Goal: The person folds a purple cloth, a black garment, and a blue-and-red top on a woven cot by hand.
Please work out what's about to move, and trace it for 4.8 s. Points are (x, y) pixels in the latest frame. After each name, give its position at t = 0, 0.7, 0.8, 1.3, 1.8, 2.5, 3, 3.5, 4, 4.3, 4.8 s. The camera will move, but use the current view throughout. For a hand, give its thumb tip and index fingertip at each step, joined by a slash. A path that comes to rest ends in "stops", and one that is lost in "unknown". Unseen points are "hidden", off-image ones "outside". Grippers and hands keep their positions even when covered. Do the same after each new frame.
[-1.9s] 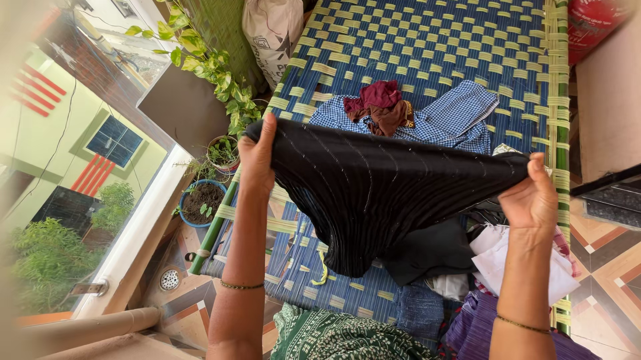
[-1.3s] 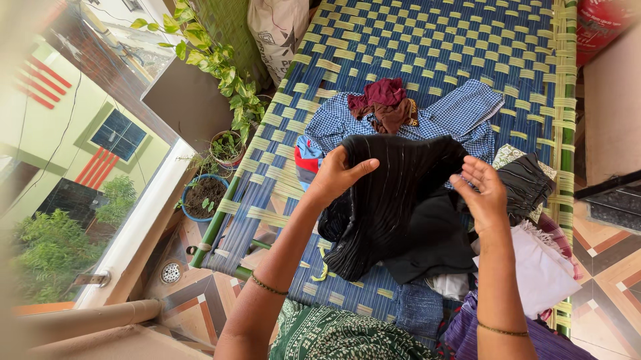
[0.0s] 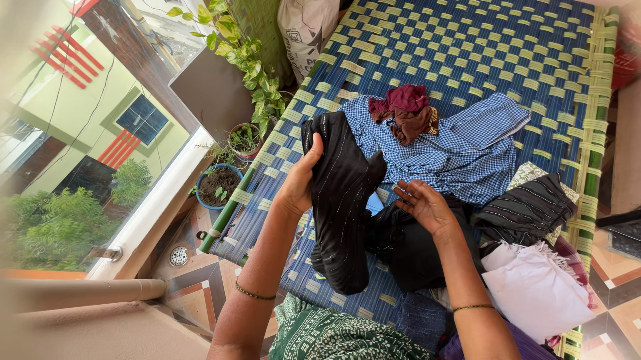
black pinstriped cloth: (340, 195) (363, 184) (371, 179) (382, 189) (388, 204) (396, 200) (413, 191) (373, 130) (377, 205) (381, 221) (392, 220)
left hand: (312, 137)/(345, 144) (268, 128)/(271, 130) (262, 127)/(264, 130) (347, 149)/(348, 148) (392, 180)/(378, 151) (372, 195)/(377, 191) (368, 227)/(361, 223) (253, 99)/(253, 93) (387, 176)/(383, 164) (386, 185)/(383, 174) (383, 197)/(383, 187)
right hand: (413, 186)/(408, 187) (460, 159)/(474, 148) (485, 151)/(501, 144) (445, 166)/(452, 154) (402, 176)/(405, 165) (420, 164)/(423, 156) (499, 131)/(494, 130) (570, 137)/(563, 131) (422, 166)/(430, 144) (405, 184)/(401, 175) (410, 202)/(403, 185)

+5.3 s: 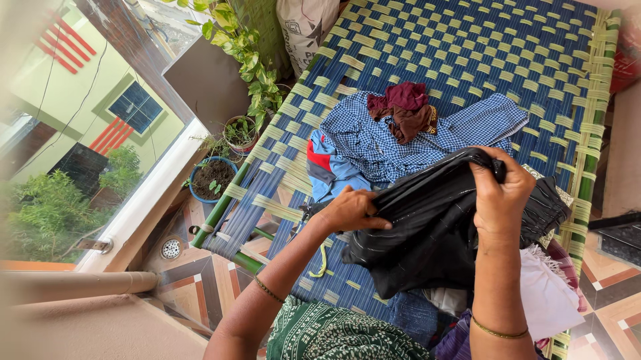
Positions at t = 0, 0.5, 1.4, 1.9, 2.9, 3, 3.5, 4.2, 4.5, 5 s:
black pinstriped cloth: (426, 215) (408, 145) (449, 216) (421, 221) (418, 221) (418, 217) (425, 214) (347, 219) (350, 215) (415, 221)
left hand: (390, 231)/(371, 220) (295, 92)/(283, 91) (355, 207)/(338, 203) (362, 227)/(365, 221) (329, 198)/(330, 190) (332, 202)/(332, 197) (359, 227)/(360, 219) (359, 175)/(364, 182) (356, 174)/(362, 180) (329, 176)/(331, 176)
right hand: (469, 157)/(473, 150) (539, 140)/(543, 138) (572, 152)/(567, 144) (464, 170)/(462, 156) (484, 159)/(490, 148) (488, 158)/(497, 144) (533, 154)/(525, 145) (365, 213)/(366, 198) (383, 193)/(383, 195) (555, 188)/(553, 188)

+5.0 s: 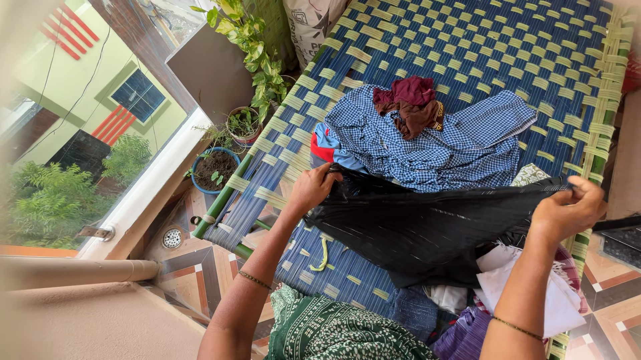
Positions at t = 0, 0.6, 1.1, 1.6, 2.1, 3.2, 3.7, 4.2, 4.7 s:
black pinstriped cloth: (421, 220) (374, 232) (376, 231) (388, 231) (369, 223) (360, 221) (372, 221) (360, 223) (354, 210)
left hand: (334, 172)/(336, 172) (368, 179)/(368, 182) (367, 169)/(363, 168) (388, 199)/(388, 182) (363, 182)/(369, 175) (332, 150)/(343, 150) (359, 173)/(360, 145) (354, 172)/(363, 156) (340, 158)/(350, 148)
right hand: (566, 190)/(564, 189) (367, 215)/(369, 210) (382, 205)/(376, 197) (388, 191)/(387, 179) (380, 221)/(374, 204) (380, 212)/(380, 203) (390, 189)/(397, 188) (386, 210)/(383, 193) (381, 232)/(378, 220)

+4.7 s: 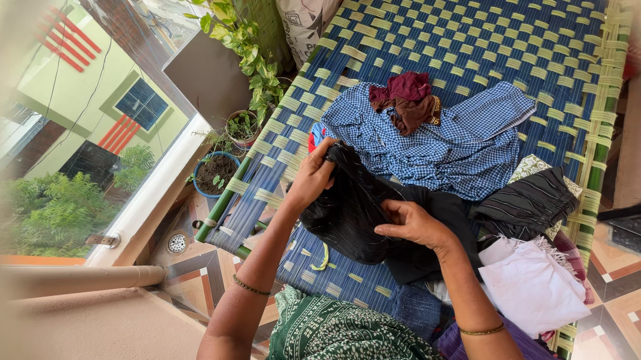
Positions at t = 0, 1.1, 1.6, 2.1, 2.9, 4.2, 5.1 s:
black pinstriped cloth: (351, 210) (348, 220) (358, 214) (351, 225) (355, 219) (339, 195) (383, 200)
left hand: (334, 159)/(343, 148) (340, 169)/(351, 157) (342, 167)/(350, 151) (353, 179)/(367, 163) (349, 174)/(363, 161) (214, 123)/(220, 122) (296, 154)/(307, 140)
right hand: (378, 231)/(375, 219) (376, 199)/(375, 198) (393, 184)/(392, 176) (366, 190)/(365, 186) (394, 171)/(392, 166) (483, 206)/(483, 213) (570, 183)/(569, 177)

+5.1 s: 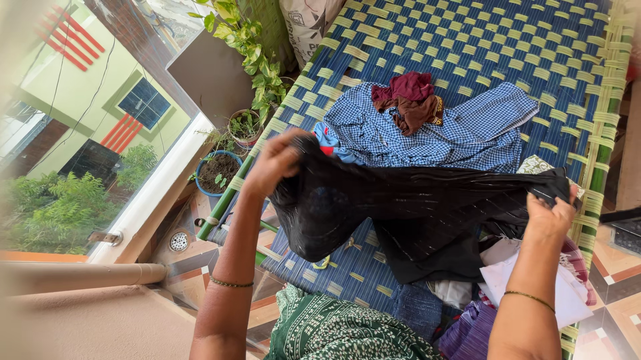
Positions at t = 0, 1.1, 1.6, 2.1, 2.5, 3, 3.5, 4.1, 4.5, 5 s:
black pinstriped cloth: (386, 200) (372, 242) (367, 233) (357, 221) (351, 206) (348, 197) (393, 150) (411, 153) (404, 189) (409, 211)
left hand: (300, 153)/(312, 139) (389, 202)/(402, 189) (389, 186)/(393, 154) (372, 158)/(373, 145) (361, 133)/(359, 122) (313, 116)/(312, 104) (274, 102)/(273, 92) (267, 99)/(269, 82) (300, 107)/(301, 107) (400, 152)/(399, 141)
right hand: (573, 187)/(572, 181) (392, 189)/(383, 172) (395, 172)/(398, 154) (397, 182)/(396, 177) (363, 238)/(365, 215) (414, 214)/(423, 215) (514, 150)/(526, 126) (588, 162)/(599, 160) (540, 158)/(557, 155) (424, 186)/(419, 177)

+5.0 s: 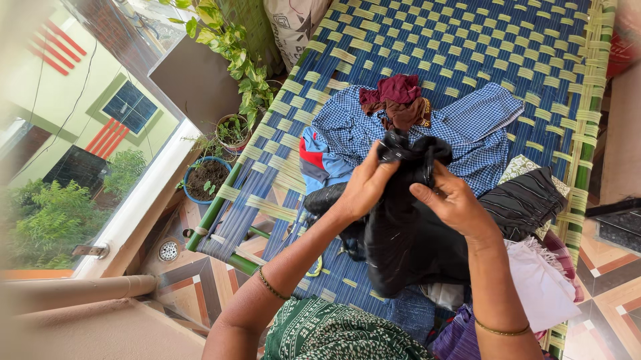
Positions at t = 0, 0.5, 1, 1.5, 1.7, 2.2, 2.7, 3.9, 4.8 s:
black pinstriped cloth: (401, 215) (400, 202) (408, 196) (429, 189) (441, 183) (431, 211) (448, 190) (387, 195) (378, 202)
left hand: (390, 156)/(388, 144) (404, 172)/(406, 141) (386, 215)/(355, 155) (396, 244)/(393, 223) (389, 233)/(387, 214) (350, 211)/(356, 162) (353, 209)/(364, 202) (351, 167)/(362, 173) (380, 178)/(378, 169)
right hand: (414, 190)/(410, 180) (415, 186)/(450, 136) (430, 151)/(439, 144) (470, 154)/(463, 137) (504, 159)/(500, 141) (473, 211)/(462, 199) (531, 145)/(536, 134) (433, 171)/(446, 146) (417, 187)/(438, 156)

